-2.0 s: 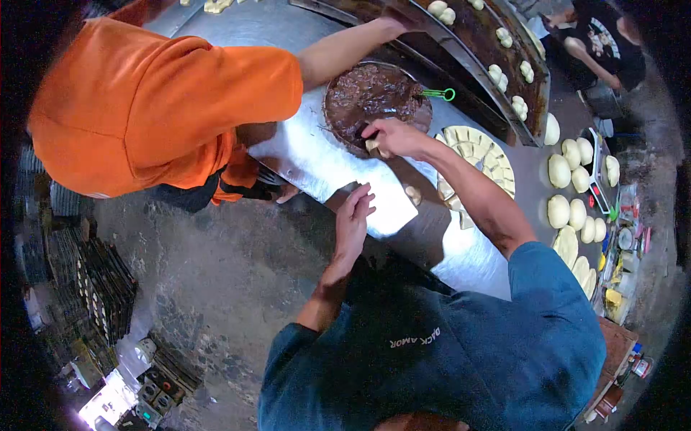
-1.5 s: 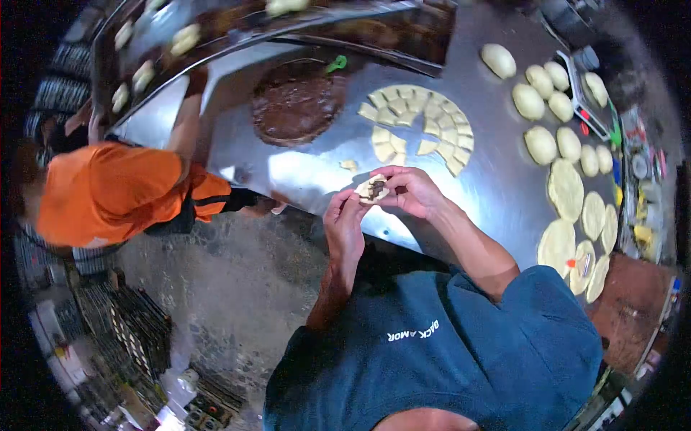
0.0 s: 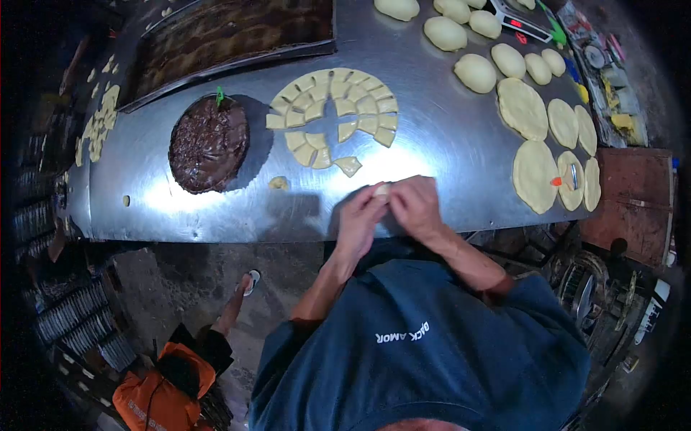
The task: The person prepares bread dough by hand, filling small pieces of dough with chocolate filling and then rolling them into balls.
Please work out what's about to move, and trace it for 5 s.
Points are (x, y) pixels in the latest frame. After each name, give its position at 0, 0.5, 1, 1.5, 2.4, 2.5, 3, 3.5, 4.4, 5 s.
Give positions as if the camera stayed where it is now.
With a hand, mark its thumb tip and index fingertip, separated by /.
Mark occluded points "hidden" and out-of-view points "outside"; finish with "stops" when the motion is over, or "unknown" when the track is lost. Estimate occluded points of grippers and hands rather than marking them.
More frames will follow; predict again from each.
small dough piece: (382, 191) hidden hidden hidden (437, 159) stops
small dough piece: (367, 124) (357, 148) (345, 178) (350, 201) (321, 176) (305, 179) (350, 224) (417, 191) (251, 157) (221, 172)
tiny dough scrap: (278, 183) (278, 183) (278, 183) (278, 183) (285, 185) (287, 186) (295, 194) (304, 201) stops
left hand: (374, 194)/(376, 183) (366, 120)/(367, 117) (346, 186)/(342, 167) (342, 207)/(334, 195) (281, 186)/(279, 181) (287, 185)/(294, 185) (296, 194)/(290, 192) (414, 200)/(408, 185) (294, 221)/(281, 203) (247, 233)/(244, 221)
right hand: (392, 195)/(394, 191) (431, 199)/(427, 198) (445, 168)/(445, 164) (420, 181)/(415, 177) (315, 186)/(316, 174) (299, 191)/(300, 172) (355, 225)/(343, 219) (420, 196)/(417, 188) (253, 162)/(244, 146) (225, 171)/(215, 172)

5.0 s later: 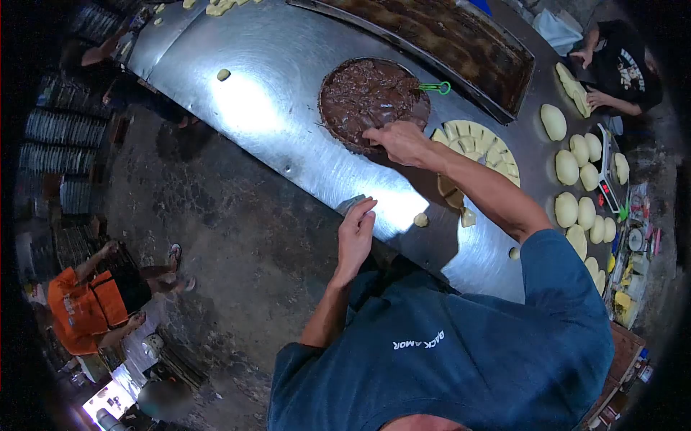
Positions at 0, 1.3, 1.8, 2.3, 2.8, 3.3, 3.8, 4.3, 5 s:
small dough piece: (375, 140) (466, 247) (452, 227) (510, 268) (520, 290) hidden hidden hidden (515, 253)
small dough piece: (501, 184) (501, 184) (501, 184) (501, 184) (503, 183) (516, 197) (472, 241) (449, 256) (495, 256)
left hand: (372, 214)/(374, 201) (464, 247)/(466, 239) (449, 224)/(457, 214) (509, 269)/(513, 263) (508, 203)/(511, 195) (531, 216)/(532, 200) (491, 257)/(491, 245) (465, 261)/(462, 254) (504, 265)/(505, 256)
right hand: (384, 143)/(371, 136) (479, 255)/(478, 246) (466, 231)/(469, 228) (520, 280)/(526, 276) (521, 297)/(523, 293) (509, 290)/(510, 291) (532, 275)/(533, 274) (515, 278)/(517, 273) (510, 267)/(508, 256)

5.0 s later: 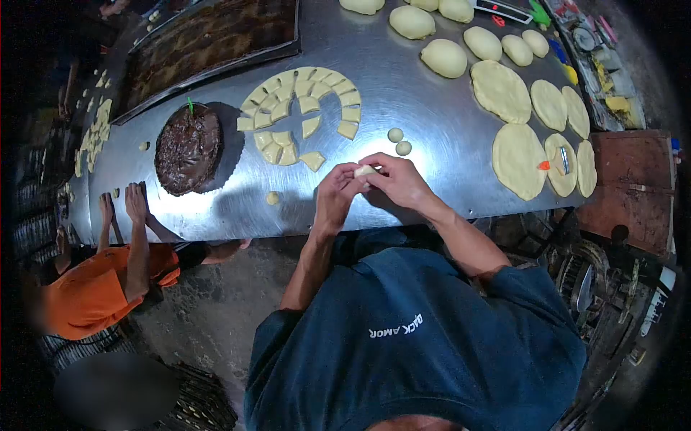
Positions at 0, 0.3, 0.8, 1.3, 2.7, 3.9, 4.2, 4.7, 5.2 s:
small dough piece: (365, 171) (368, 176) (283, 197) (333, 178) hidden (266, 185) (295, 198) (264, 194) (292, 179)
left hand: (360, 177)/(361, 167) (285, 185)/(273, 175) (265, 197)/(272, 195) (287, 194)/(279, 181) (233, 224)/(224, 212) (240, 200)/(243, 195) (281, 204)/(279, 196) (242, 207)/(230, 182) (283, 182)/(279, 169)
right hand: (366, 175)/(361, 165) (373, 177)/(370, 168) (271, 202)/(269, 196) (326, 182)/(327, 160) (184, 167)/(165, 164) (264, 177)/(252, 171) (300, 198)/(289, 188) (253, 183)/(253, 182) (299, 185)/(293, 171)

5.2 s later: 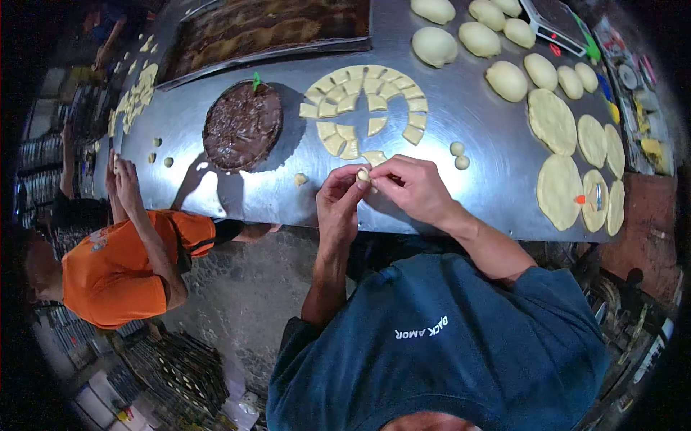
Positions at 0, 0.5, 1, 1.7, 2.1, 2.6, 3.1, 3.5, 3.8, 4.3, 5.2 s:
small dough piece: (363, 176) (401, 185) (365, 172) (404, 180) (437, 184) (478, 202) (459, 191) (454, 183) hidden hidden (442, 162)
small dough piece: (412, 135) (412, 135) (412, 135) (412, 135) (412, 135) (412, 135) (412, 135) (412, 135) (412, 135) (432, 178) (376, 206)
left hand: (359, 179)/(355, 165) (397, 194)/(394, 173) (356, 180)/(359, 162) (406, 191)/(399, 163) (439, 188)/(442, 173) (443, 215)/(440, 203) (454, 192)/(454, 183) (448, 183)/(445, 178) (408, 138)/(398, 132) (437, 171)/(431, 169) (375, 200)/(374, 192)
right hand: (377, 184)/(372, 169) (423, 198)/(421, 186) (374, 177)/(373, 171) (421, 186)/(421, 180) (458, 190)/(460, 184) (486, 207)/(486, 202) (473, 187)/(465, 180) (465, 182)/(458, 173) (497, 205)/(503, 201) (493, 173)/(493, 171) (446, 168)/(444, 148)

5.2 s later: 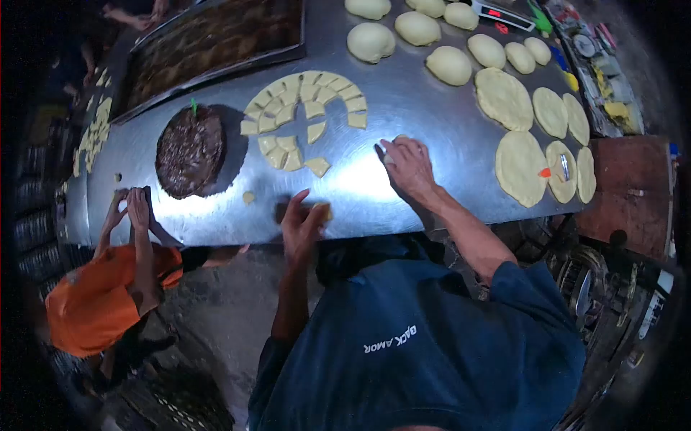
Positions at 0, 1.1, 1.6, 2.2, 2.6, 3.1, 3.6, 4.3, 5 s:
small dough piece: (322, 213) (203, 167) (192, 182) (247, 200) (312, 216) (277, 205) (286, 181) (338, 192) (394, 178)
left hand: (319, 207)/(318, 199) (255, 225)/(243, 210) (224, 249)/(217, 240) (235, 217)/(234, 209) (303, 216)/(299, 209) (272, 210)/(270, 197) (284, 189)/(282, 172) (341, 201)/(333, 177) (375, 192)/(375, 177)
right hand: (390, 164)/(385, 143) (216, 172)/(191, 161) (194, 183)/(186, 183) (250, 194)/(238, 187) (319, 213)/(311, 207) (280, 207)/(274, 198) (291, 180)/(288, 174) (353, 197)/(351, 188) (401, 183)/(403, 179)

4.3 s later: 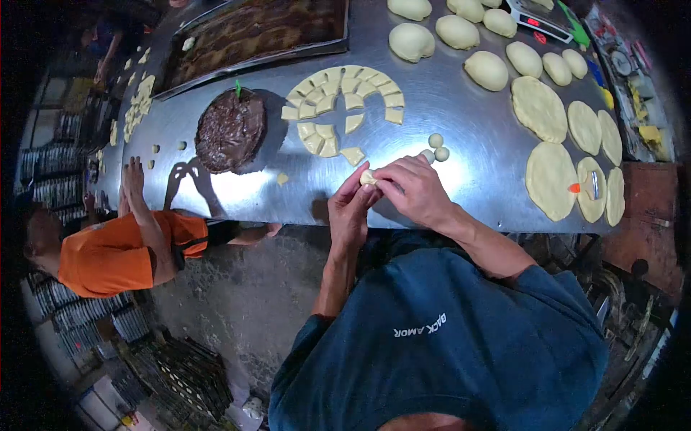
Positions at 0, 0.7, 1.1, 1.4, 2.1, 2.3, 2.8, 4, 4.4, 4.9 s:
small dough piece: (426, 156) (426, 156) (426, 156) (426, 156) (429, 158) (404, 169) (410, 173) stops
small dough piece: (368, 178) (424, 172) (446, 186) (461, 197) hidden hidden hidden hidden hidden (422, 177)
left hand: (370, 186)/(365, 163) (404, 184)/(406, 171) (422, 202)/(421, 190) (457, 198)/(458, 189) (433, 166)/(431, 131) (413, 174)/(394, 141) (410, 180)/(410, 147) (410, 179)/(414, 147) (394, 184)/(385, 152) (430, 135)/(439, 111)
right hand: (381, 183)/(380, 174) (430, 178)/(432, 174) (460, 191)/(457, 185) (467, 188)/(459, 185) (452, 181)/(452, 179) (479, 177)/(481, 175) (454, 188)/(456, 177) (465, 196)/(464, 191) (464, 200)/(466, 187) (449, 159)/(462, 141)

